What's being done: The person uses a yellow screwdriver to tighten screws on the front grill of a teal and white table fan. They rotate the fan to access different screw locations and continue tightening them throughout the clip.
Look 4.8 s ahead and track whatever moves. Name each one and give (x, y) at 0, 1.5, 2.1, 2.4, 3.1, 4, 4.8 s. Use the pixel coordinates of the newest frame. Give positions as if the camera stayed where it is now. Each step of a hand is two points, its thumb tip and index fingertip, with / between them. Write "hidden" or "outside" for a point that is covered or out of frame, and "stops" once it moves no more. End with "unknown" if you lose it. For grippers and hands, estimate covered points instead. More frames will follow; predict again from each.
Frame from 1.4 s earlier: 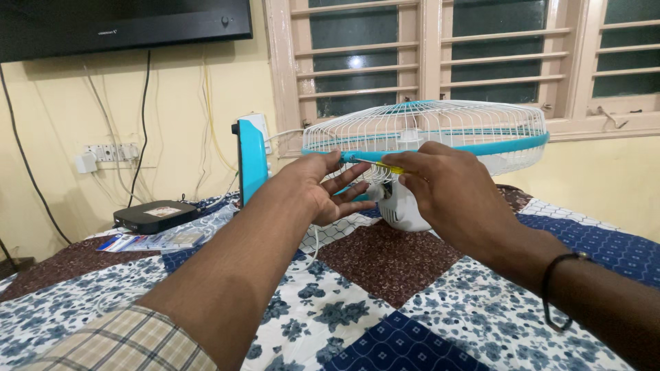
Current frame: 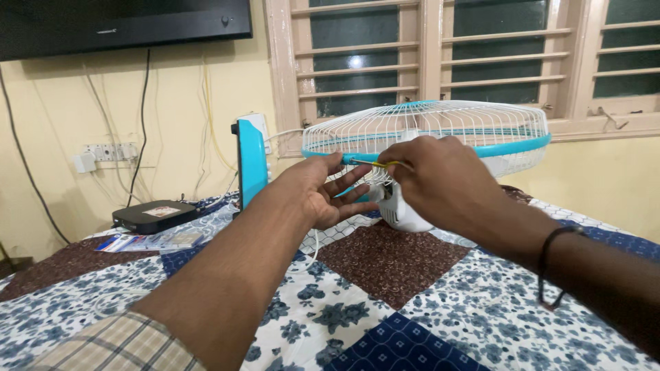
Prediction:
yellow screwdriver: (392, 165) (438, 212) (432, 228) (432, 229) (448, 239) (431, 281) (429, 271)
left hand: (336, 150)/(349, 163) (335, 156)/(348, 164) (335, 154)/(349, 161) (332, 155)/(349, 163) (330, 158)/(346, 168) (346, 220)/(355, 219) (357, 244)/(365, 242)
right hand: (394, 167)/(384, 164) (415, 191)/(417, 212) (405, 202)/(412, 226) (412, 213)/(408, 225) (432, 222)/(432, 244) (433, 291)/(436, 281) (434, 274)/(430, 275)

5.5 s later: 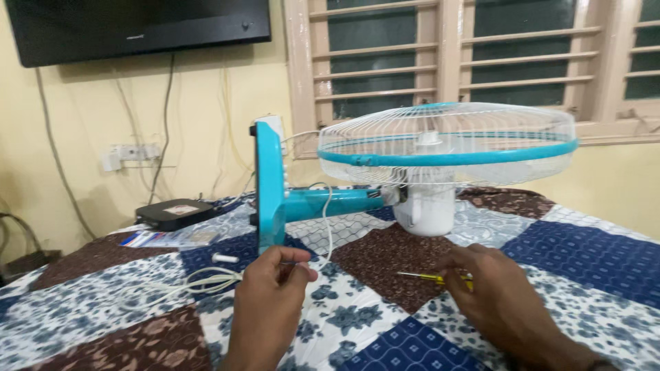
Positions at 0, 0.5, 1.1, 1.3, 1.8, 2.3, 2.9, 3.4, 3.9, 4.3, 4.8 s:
left hand: (302, 262)/(304, 263) (367, 250)/(367, 241) (328, 239)/(326, 220) (242, 213)/(234, 197) (249, 233)/(264, 243) (256, 248)/(253, 266) (227, 233)/(209, 226) (249, 126)/(245, 112) (268, 110)/(262, 91) (243, 116)/(235, 108) (275, 126)/(274, 121)
right hand: (444, 278)/(438, 269) (497, 249)/(498, 243) (493, 234)/(502, 231) (514, 211)/(529, 216) (506, 211)/(518, 226) (560, 132)/(589, 163) (544, 179)/(550, 204) (513, 124)/(518, 165) (471, 132)/(494, 160) (402, 160)/(405, 137) (375, 167)/(346, 158)

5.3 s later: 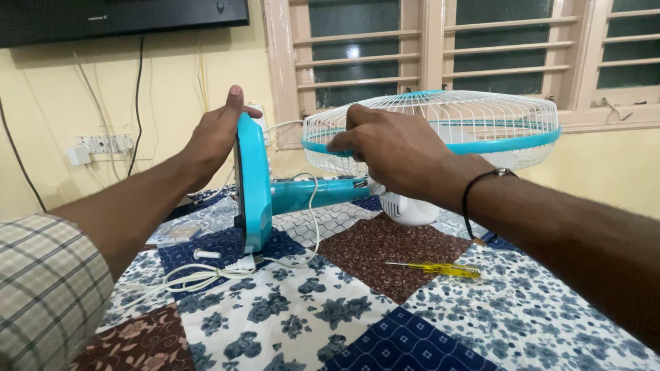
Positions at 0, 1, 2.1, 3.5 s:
left hand: (235, 89)/(259, 121) (235, 83)/(261, 124) (299, 53)/(309, 123) (290, 124)/(288, 131)
right hand: (358, 151)/(333, 146) (363, 149)/(351, 144) (388, 155)/(408, 146) (406, 153)/(422, 150)

